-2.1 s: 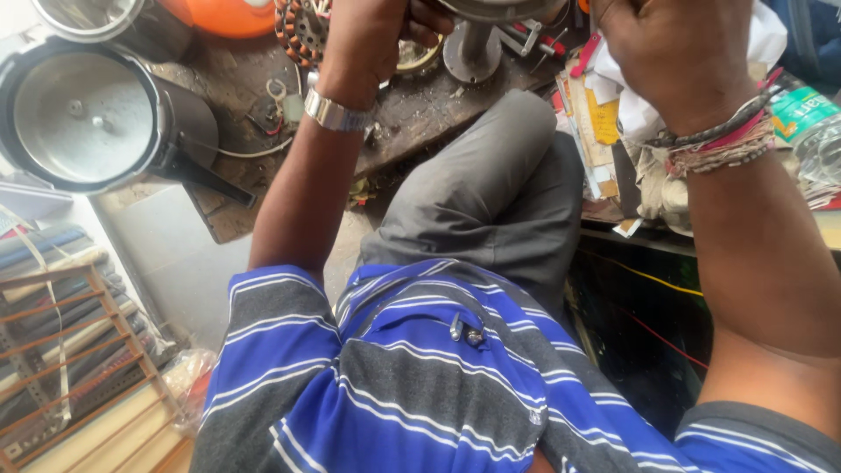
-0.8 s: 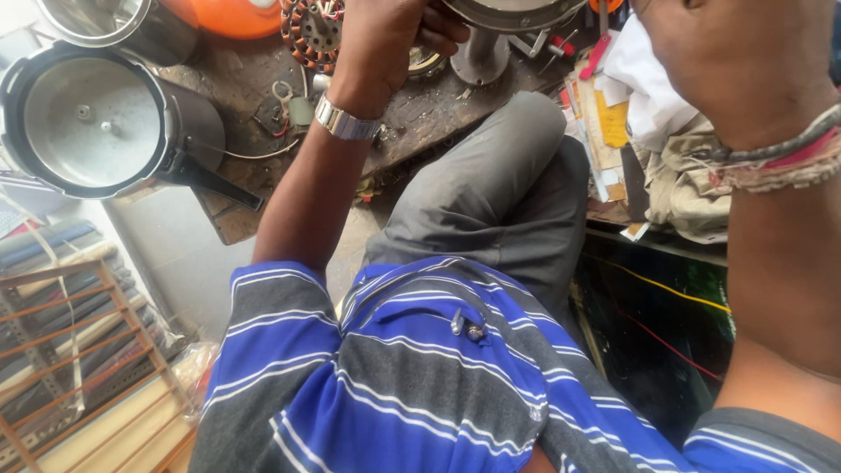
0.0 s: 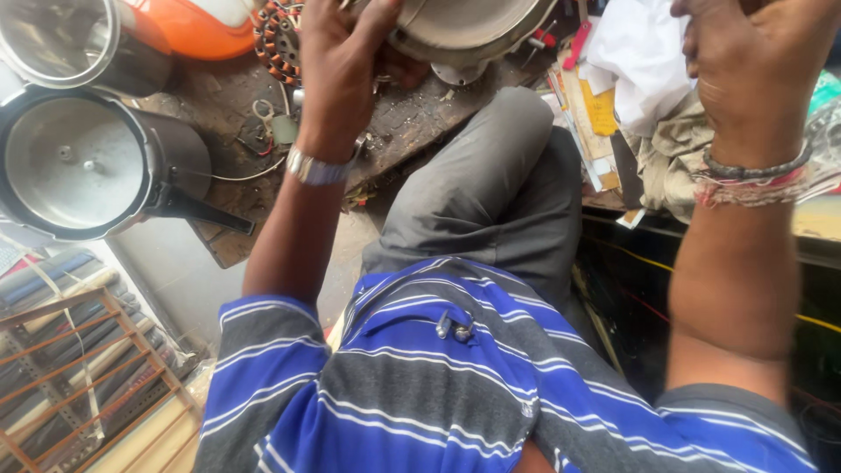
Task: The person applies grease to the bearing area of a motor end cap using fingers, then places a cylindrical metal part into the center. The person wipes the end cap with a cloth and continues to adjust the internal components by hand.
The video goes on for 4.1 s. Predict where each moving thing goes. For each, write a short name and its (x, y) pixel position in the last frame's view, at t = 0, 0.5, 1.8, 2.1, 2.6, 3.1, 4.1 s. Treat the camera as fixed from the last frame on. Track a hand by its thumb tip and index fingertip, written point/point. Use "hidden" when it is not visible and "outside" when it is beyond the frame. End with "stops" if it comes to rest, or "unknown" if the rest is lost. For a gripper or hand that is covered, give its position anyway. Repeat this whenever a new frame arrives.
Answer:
maroon motor end cap: (470, 21) (442, 143) (463, 152) (517, 138) (530, 145) (482, 181) (525, 161)
wooden-handled hammer: hidden (643, 80) (640, 110) stops
left hand: (390, 5)/(404, 10) (391, 176)/(382, 135) (415, 193)/(417, 159) (421, 198)/(449, 158) (443, 203)/(446, 93) (470, 179)/(473, 149) (467, 182)/(479, 139)
right hand: (682, 8)/(698, 10) (641, 92)/(652, 81) (448, 204)/(446, 170) (475, 202)/(479, 181) (502, 208)/(496, 155) (495, 229)/(486, 214) (517, 214)/(510, 197)

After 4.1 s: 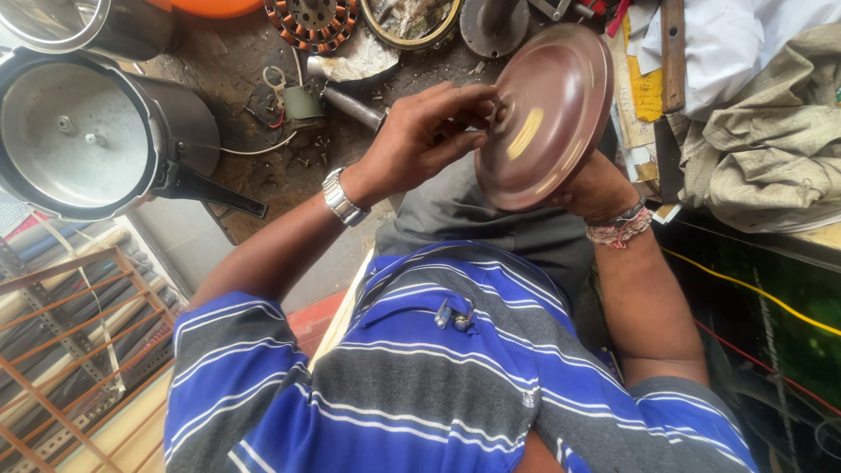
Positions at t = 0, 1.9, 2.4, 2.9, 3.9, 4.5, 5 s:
maroon motor end cap: (544, 117) (464, 101) (457, 90) (450, 85) (450, 85) (457, 88) (443, 92)
beige cloth rag: (765, 142) (765, 142) (840, 118) (555, 107) (590, 192) (686, 154) (686, 154)
small pink-handled blade: (618, 17) hidden hidden hidden hidden hidden (646, 49)
left hand: (476, 140)/(492, 89) (418, 96)/(415, 96) (417, 87)/(414, 81) (546, 150)/(531, 135) (555, 218)/(590, 180) (434, 117)/(429, 78) (430, 100)/(429, 82)

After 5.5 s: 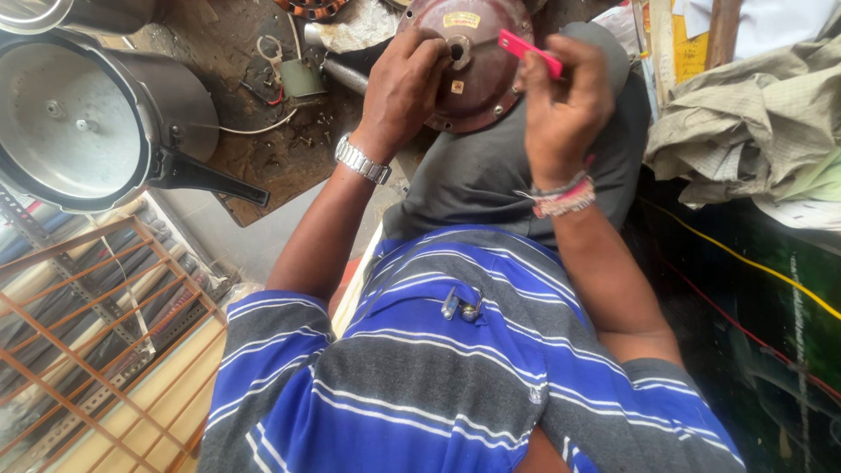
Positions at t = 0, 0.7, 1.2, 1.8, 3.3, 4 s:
maroon motor end cap: (464, 58) (464, 61) (461, 61) (470, 63) (479, 68) (490, 49)
small pink-handled blade: (526, 51) (482, 75) (488, 50) (486, 59) hidden hidden
left hand: (444, 65)/(442, 54) (443, 69)/(445, 52) (443, 56)/(440, 46) (458, 60)/(452, 51) (411, 114)/(416, 87) (419, 58)/(407, 34)
right hand: (528, 58)/(544, 54) (487, 97)/(487, 52) (487, 53)/(483, 35) (487, 64)/(485, 39) outside (566, 100)/(597, 48)

